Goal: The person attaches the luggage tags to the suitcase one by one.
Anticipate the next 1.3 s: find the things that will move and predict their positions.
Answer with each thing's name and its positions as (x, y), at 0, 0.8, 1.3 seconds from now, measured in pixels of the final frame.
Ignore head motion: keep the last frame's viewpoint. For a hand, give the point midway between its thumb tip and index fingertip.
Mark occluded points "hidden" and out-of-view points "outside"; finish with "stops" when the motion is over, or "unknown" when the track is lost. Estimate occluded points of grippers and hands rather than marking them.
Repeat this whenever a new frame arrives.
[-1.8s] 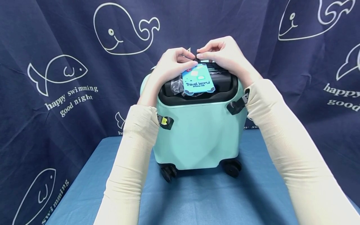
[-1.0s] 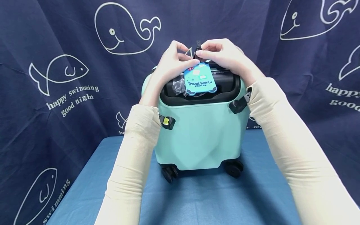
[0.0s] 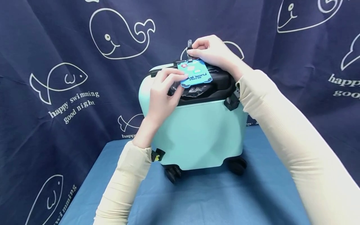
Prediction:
turquoise Travel World luggage tag: (195, 72) (193, 77) (193, 80)
left hand: (189, 79) (187, 84) (188, 88)

